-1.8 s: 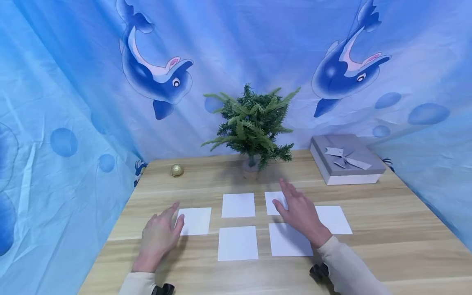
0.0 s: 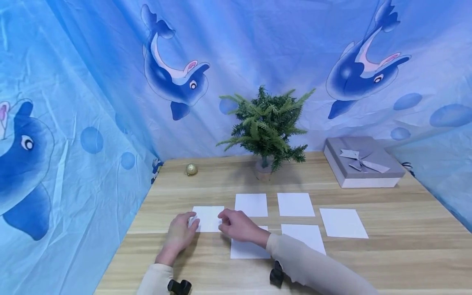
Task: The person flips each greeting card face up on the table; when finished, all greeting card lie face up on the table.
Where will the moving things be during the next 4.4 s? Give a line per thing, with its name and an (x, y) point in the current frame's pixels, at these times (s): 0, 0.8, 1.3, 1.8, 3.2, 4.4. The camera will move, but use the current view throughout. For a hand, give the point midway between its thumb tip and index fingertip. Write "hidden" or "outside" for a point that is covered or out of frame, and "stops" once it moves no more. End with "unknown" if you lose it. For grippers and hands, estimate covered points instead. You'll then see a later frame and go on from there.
left hand: (191, 220) (190, 218) (183, 211) (176, 208) (176, 210) (177, 213)
right hand: (214, 225) (217, 221) (219, 216) (217, 217) (219, 213) (221, 223)

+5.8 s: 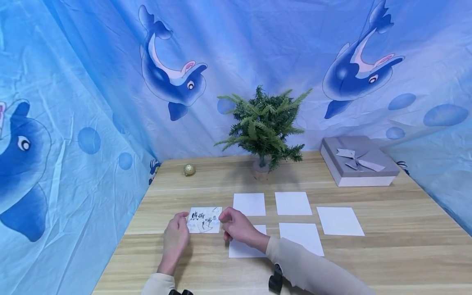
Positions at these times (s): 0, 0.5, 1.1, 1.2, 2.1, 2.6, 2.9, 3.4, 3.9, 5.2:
left hand: (178, 217) (178, 217) (182, 214) (185, 212) (221, 193) (224, 196) (226, 198) (229, 199) (229, 199) (223, 196)
right hand: (218, 227) (217, 227) (226, 223) (229, 220) (273, 204) (271, 205) (266, 208) (262, 209) (263, 209) (265, 199)

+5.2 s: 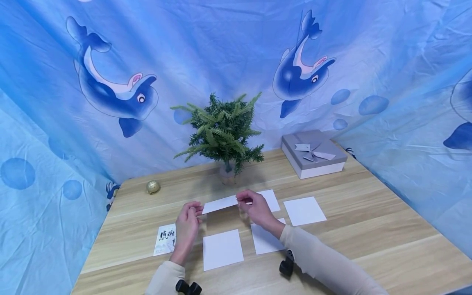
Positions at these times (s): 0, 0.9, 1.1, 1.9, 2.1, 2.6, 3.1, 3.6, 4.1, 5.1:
left hand: (191, 207) (190, 208) (191, 208) (192, 211) (193, 210) (193, 213) (193, 213) (194, 215) stops
right hand: (233, 203) (234, 203) (234, 202) (233, 204) (234, 204) (233, 205) (233, 207) (233, 208) (233, 209) (231, 212)

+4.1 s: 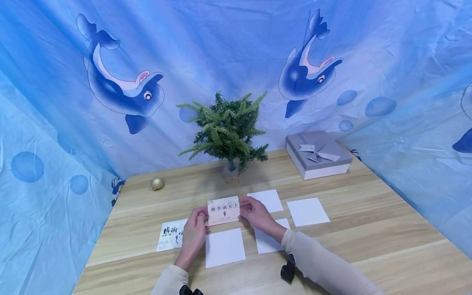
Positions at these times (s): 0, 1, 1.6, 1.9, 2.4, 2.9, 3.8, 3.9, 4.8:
left hand: (199, 214) (201, 214) (202, 214) (201, 214) (194, 214) (195, 228) (202, 253) stops
right hand: (236, 208) (234, 211) (234, 211) (235, 211) (241, 207) (248, 221) (239, 242) stops

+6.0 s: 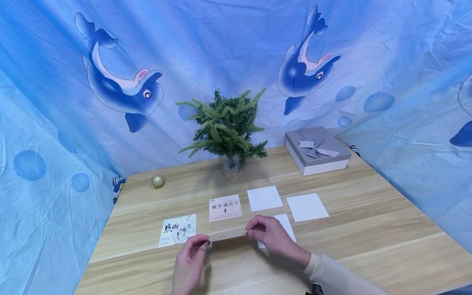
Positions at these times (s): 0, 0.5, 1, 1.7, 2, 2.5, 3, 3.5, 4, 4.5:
left hand: (202, 245) (203, 242) (201, 244) (200, 246) (201, 245) (201, 245) (201, 245) (210, 237) (234, 229) (251, 232)
right hand: (243, 235) (244, 232) (246, 231) (244, 237) (243, 241) (242, 242) (241, 241) (248, 236) (273, 229) (295, 227)

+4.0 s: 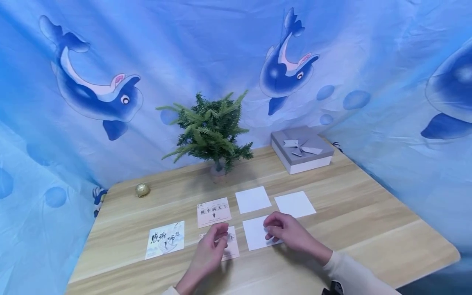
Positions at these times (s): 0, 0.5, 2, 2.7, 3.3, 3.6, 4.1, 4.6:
white greeting card with black calligraphy: (260, 233) (260, 233) (272, 231) stops
left hand: (223, 234) (241, 235) (243, 237) (240, 236) stops
right hand: (262, 230) (283, 227) (280, 230) (282, 226) stops

